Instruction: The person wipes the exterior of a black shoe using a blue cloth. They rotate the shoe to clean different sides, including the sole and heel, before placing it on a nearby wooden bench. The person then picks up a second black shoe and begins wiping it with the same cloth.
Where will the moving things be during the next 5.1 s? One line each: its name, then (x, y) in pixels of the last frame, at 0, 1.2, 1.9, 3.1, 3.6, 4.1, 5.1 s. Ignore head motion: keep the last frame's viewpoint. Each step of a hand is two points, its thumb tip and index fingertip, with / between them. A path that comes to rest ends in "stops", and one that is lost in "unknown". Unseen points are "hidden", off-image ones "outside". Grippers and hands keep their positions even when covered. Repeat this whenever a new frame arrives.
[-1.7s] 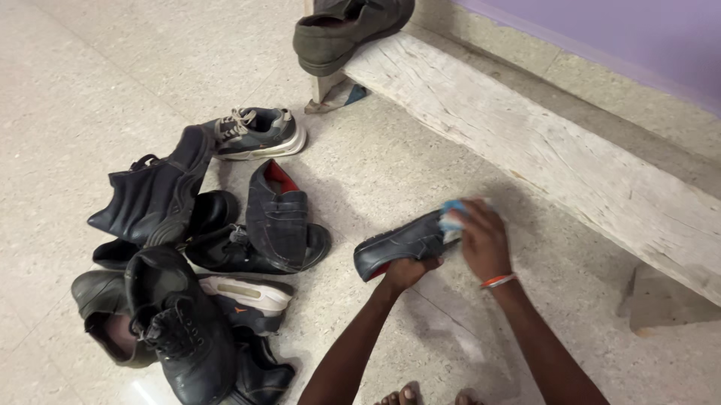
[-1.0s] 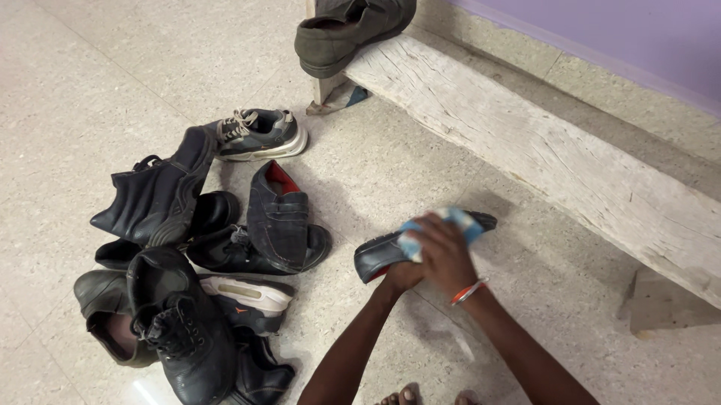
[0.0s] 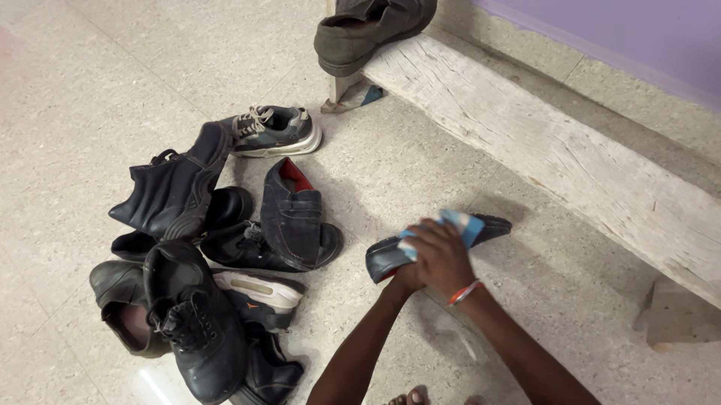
black leather loafer with red lining: (433, 244) (434, 248) (441, 218) (441, 205) (440, 209) (425, 203) (416, 197)
blue and white cloth: (449, 230) (459, 229) (498, 226) (477, 207) (469, 224) (460, 216) (446, 203)
left hand: (422, 240)/(439, 235) (442, 266)/(441, 251) (387, 195)/(407, 201) (464, 219)/(465, 215) (430, 198)/(445, 193) (415, 198)/(436, 193) (419, 203)/(437, 192)
right hand: (422, 247)/(408, 238) (444, 250)/(425, 238) (480, 244)/(469, 222) (484, 218)/(482, 189) (470, 228)/(470, 200) (470, 228)/(465, 196) (466, 223)/(464, 193)

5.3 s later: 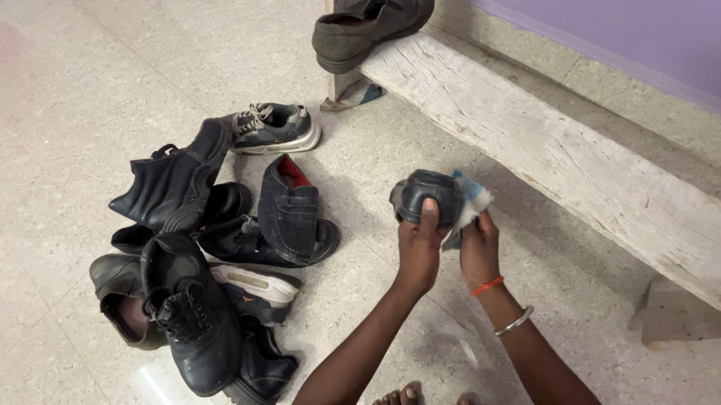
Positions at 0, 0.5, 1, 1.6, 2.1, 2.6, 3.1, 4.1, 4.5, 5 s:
black leather loafer with red lining: (427, 199) (422, 208) (403, 213) (404, 207) (408, 220) (422, 227) (431, 226) (431, 241) (438, 244) (440, 246)
blue and white cloth: (469, 204) (468, 212) (444, 230) (432, 233) (411, 243) (425, 222) (431, 219) (453, 226) (440, 230) (448, 216)
left hand: (426, 202)/(446, 198) (448, 223)/(457, 216) (460, 263)/(461, 255) (398, 225)/(414, 229) (391, 222)/(416, 226) (403, 223)/(423, 231) (398, 220)/(430, 220) (436, 243)/(454, 246) (442, 250)/(449, 245) (435, 234)/(445, 228)
right hand: (461, 214)/(462, 186) (466, 214)/(458, 197) (454, 224)/(451, 211) (433, 249)/(428, 235) (415, 257)/(402, 238) (428, 238)/(411, 222) (427, 233)/(416, 213) (467, 232)/(453, 210) (446, 235)/(436, 226) (445, 229)/(435, 217)

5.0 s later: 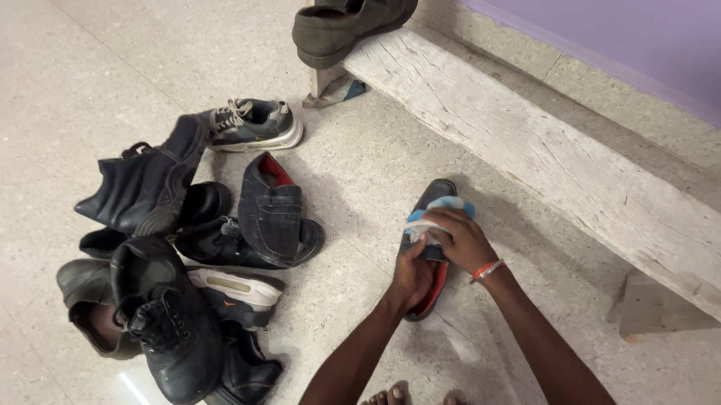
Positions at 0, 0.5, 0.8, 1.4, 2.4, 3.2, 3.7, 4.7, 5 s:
black leather loafer with red lining: (428, 247) (429, 247) (431, 245) (432, 247) (426, 247) (416, 314) (410, 315) (389, 273) (388, 278)
blue and white cloth: (437, 217) (431, 220) (431, 235) (430, 235) (426, 238) (440, 277) (438, 272) (440, 251) (423, 252)
left hand: (423, 236)/(434, 230) (416, 232)/(437, 229) (407, 231)/(433, 227) (402, 229)/(432, 228) (396, 238)/(428, 235) (392, 300)/(418, 296) (388, 285)/(424, 280) (398, 269)/(410, 256) (402, 272)/(418, 264)
right hand: (434, 231)/(423, 218) (430, 227)/(418, 214) (429, 236)/(420, 223) (426, 234)/(421, 225) (427, 254)/(424, 238) (434, 292)/(425, 281) (418, 294)/(415, 280) (431, 264)/(415, 249) (415, 277)/(396, 266)

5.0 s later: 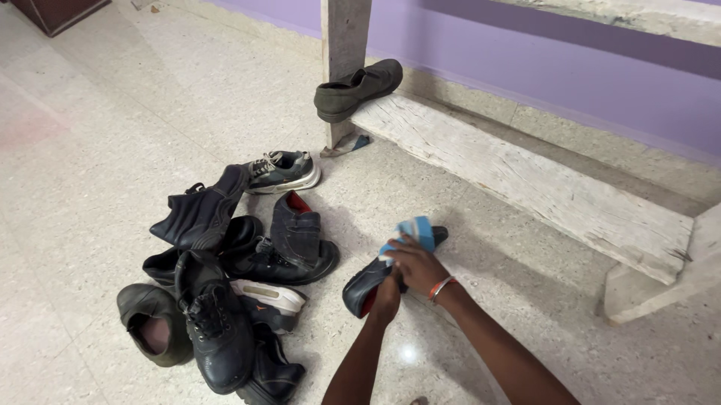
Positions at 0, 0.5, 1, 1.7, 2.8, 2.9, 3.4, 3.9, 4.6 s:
black leather loafer with red lining: (385, 270) (386, 270) (385, 270) (389, 270) (390, 268) (399, 263) (392, 265) stops
blue and white cloth: (409, 237) (416, 234) (416, 235) (423, 234) (412, 239) (380, 259) (396, 244) (398, 244) (415, 237)
left hand: (396, 262)/(410, 259) (399, 269)/(408, 261) (401, 275)/(407, 269) (411, 275)/(416, 270) (407, 273)/(409, 267) (401, 277)/(399, 261) (409, 275)/(409, 270) (411, 278)/(408, 278) (359, 265)/(375, 261)
right hand: (404, 259)/(389, 250) (412, 257)/(392, 246) (402, 251)/(395, 235) (417, 253)/(405, 238) (410, 260)/(393, 244) (388, 279)/(365, 261) (394, 273)/(379, 264) (392, 275)/(378, 263) (419, 251)/(407, 237)

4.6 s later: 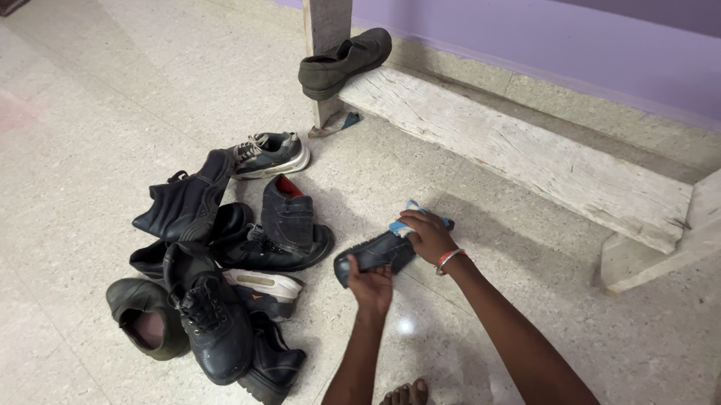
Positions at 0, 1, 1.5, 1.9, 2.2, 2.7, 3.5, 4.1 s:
black leather loafer with red lining: (386, 251) (405, 188) (403, 194) (396, 194) (394, 193) (399, 196) (417, 208) (392, 241)
blue and white cloth: (409, 220) (439, 203) (433, 208) (429, 216) (427, 210) (422, 189) (442, 216) (438, 223)
left hand: (354, 252)/(370, 247) (408, 183)/(425, 192) (401, 190)/(419, 200) (382, 190)/(400, 190) (384, 191)/(403, 192) (408, 197)/(419, 196) (399, 205)/(413, 196) (434, 243)/(440, 247)
right hand: (413, 235)/(401, 221) (440, 200)/(437, 176) (434, 197)/(426, 180) (428, 208)/(423, 191) (431, 210)/(425, 192) (428, 207)/(423, 186) (444, 204)/(433, 198) (442, 237)/(435, 217)

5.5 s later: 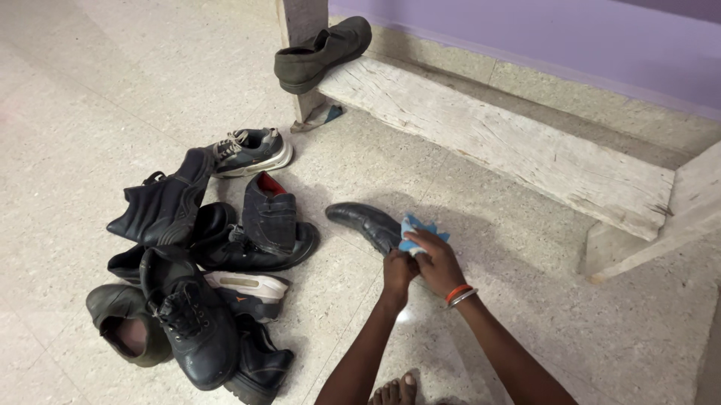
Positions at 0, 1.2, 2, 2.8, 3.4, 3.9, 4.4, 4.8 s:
black leather loafer with red lining: (380, 230) (411, 259) (394, 262) (401, 260) (405, 258) (405, 264) stops
blue and white cloth: (418, 234) (435, 222) (403, 244) (421, 225) (433, 225) (429, 238) (417, 250) (406, 252)
left hand: (405, 243)/(419, 250) (373, 243)/(411, 242) (393, 237)/(409, 241) (390, 250)/(405, 249) (394, 245)/(411, 246) (394, 247)/(409, 249) (391, 249)/(408, 250) (392, 253)/(405, 255)
right hand: (421, 254)/(408, 233) (450, 241)/(432, 228) (412, 267)/(401, 252) (429, 247)/(417, 230) (440, 256)/(429, 233) (444, 258)/(432, 242) (427, 272)/(416, 256) (411, 278)/(398, 252)

